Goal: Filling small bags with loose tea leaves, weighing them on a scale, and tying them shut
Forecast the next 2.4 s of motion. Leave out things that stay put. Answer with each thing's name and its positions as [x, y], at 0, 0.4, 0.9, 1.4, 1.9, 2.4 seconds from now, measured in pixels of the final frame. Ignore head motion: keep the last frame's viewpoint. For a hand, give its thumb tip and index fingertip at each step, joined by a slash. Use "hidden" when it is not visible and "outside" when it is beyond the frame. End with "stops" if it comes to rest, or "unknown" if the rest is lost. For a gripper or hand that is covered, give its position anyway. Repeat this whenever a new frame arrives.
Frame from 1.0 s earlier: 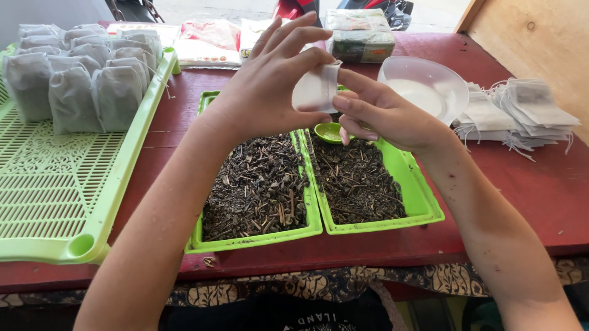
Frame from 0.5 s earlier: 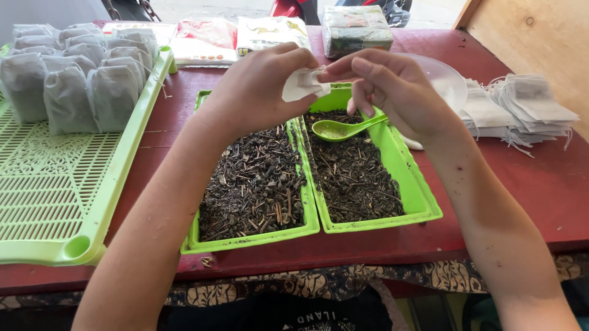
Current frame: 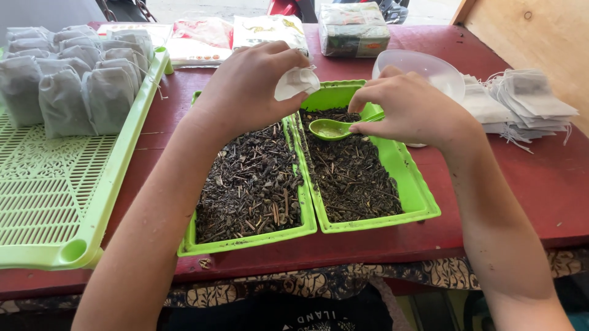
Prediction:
green plastic spoon: [338, 129] [337, 126] [337, 92] [329, 94] [328, 112] [338, 144]
right hand: [351, 133]/[353, 119] [350, 133]/[353, 122] [353, 97]/[354, 83] [350, 97]/[338, 85] [351, 113]/[337, 105] [364, 141]/[343, 141]

